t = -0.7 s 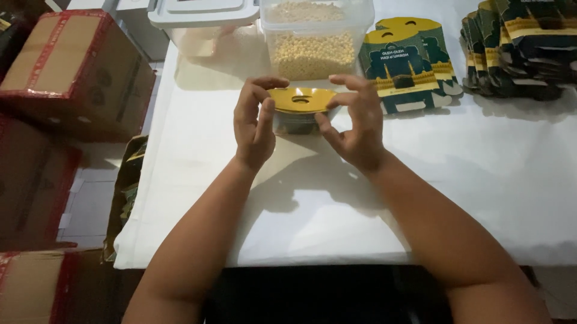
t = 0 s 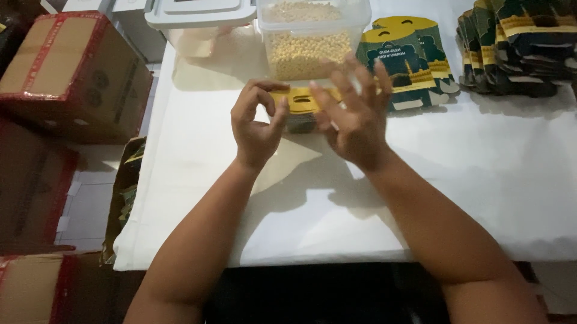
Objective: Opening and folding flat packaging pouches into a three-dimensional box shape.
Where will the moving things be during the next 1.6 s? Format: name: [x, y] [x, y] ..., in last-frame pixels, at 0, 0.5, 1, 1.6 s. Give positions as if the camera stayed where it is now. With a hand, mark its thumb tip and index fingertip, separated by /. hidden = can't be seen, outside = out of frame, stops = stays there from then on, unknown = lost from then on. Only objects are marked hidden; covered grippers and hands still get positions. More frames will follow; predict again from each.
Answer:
dark green and yellow folded pouch box: [302, 107] [304, 108] [279, 105] [93, 159]
left hand: [286, 95]/[271, 117] [305, 126]/[270, 74] [276, 138]/[241, 92] [64, 177]/[63, 177]
right hand: [313, 108]/[312, 86] [328, 105]/[338, 73] [300, 140]/[301, 129] [308, 141]/[304, 126]

